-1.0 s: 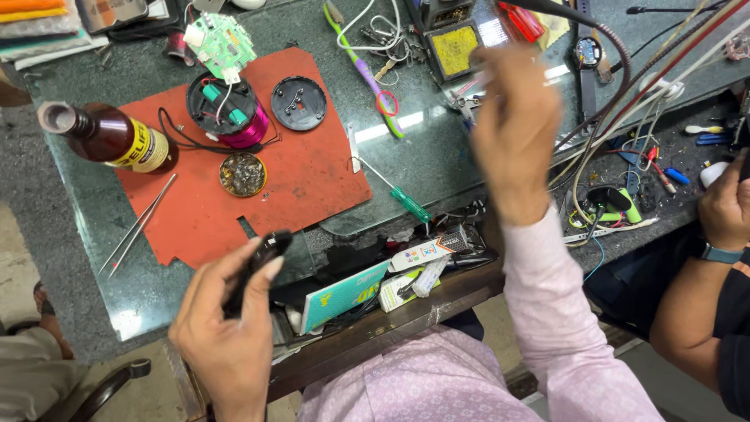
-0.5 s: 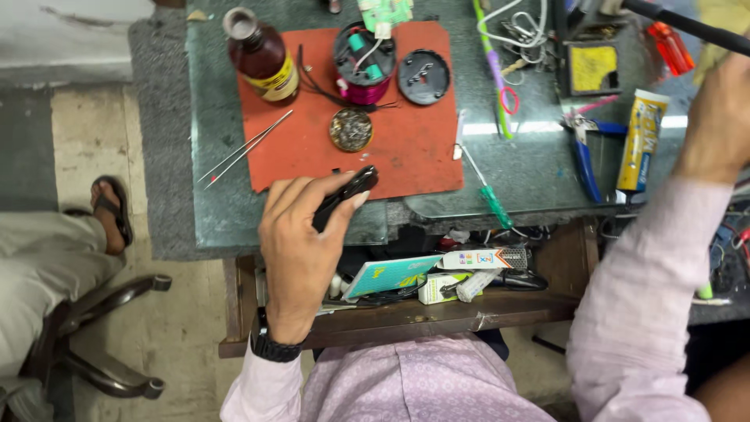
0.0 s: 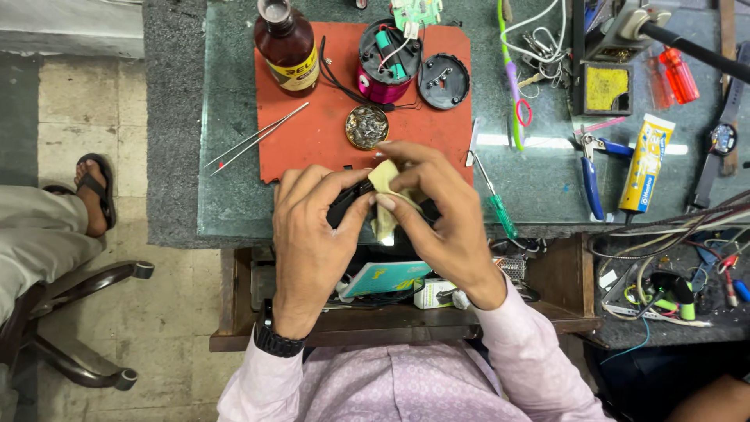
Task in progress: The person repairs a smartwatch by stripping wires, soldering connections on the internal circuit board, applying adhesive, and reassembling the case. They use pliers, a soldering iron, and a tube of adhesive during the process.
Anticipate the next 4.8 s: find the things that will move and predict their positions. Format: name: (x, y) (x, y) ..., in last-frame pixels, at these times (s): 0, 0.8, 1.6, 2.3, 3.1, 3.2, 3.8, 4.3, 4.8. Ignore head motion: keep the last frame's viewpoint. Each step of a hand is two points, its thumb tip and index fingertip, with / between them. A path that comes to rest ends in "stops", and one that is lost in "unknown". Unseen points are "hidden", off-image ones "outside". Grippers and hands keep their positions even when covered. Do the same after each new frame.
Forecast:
black smartwatch body: (350, 199) (368, 190) (362, 210) (363, 220) (380, 207) (373, 218) (383, 209) (378, 202) (380, 198)
pale yellow cloth: (388, 197) (406, 160) (380, 189) (386, 208) (399, 218) (400, 215) (449, 203) (392, 204) (488, 179)
left hand: (373, 195)/(364, 175) (369, 197)/(369, 180) (369, 212)/(363, 196) (382, 220)/(364, 204) (374, 221)/(375, 198) (377, 223)/(377, 205) (383, 216)/(375, 199) (382, 215)/(374, 196) (398, 199)/(379, 185)
right hand: (382, 195)/(393, 186) (422, 132)/(413, 146) (378, 158)/(402, 177) (382, 196)/(403, 190) (395, 215)/(413, 193) (393, 210)/(413, 194) (450, 200)/(455, 190) (386, 205)/(408, 210) (499, 184)/(491, 179)

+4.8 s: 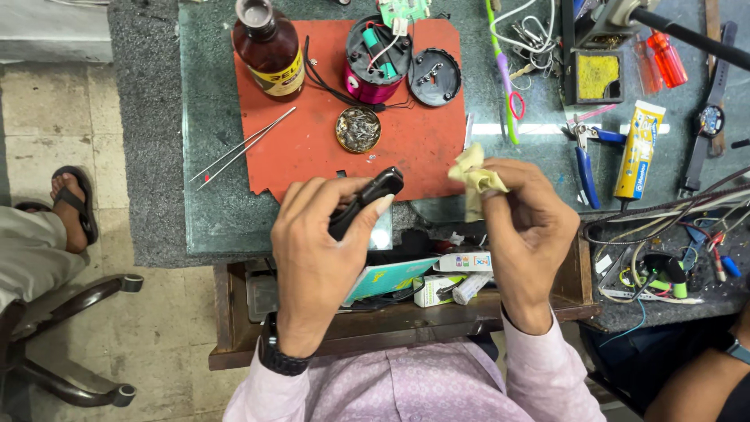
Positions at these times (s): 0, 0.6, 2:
black smartwatch body: (367, 202) (411, 190) (423, 167)
pale yellow cloth: (475, 178) (400, 232) (458, 217)
brown bottle with yellow label: (270, 54) (270, 54) (338, 174)
left hand: (385, 201)/(365, 189) (399, 203)/(400, 188) (367, 188)/(400, 169)
right hand: (487, 183)/(478, 178) (408, 244)/(407, 237) (435, 221)/(440, 196)

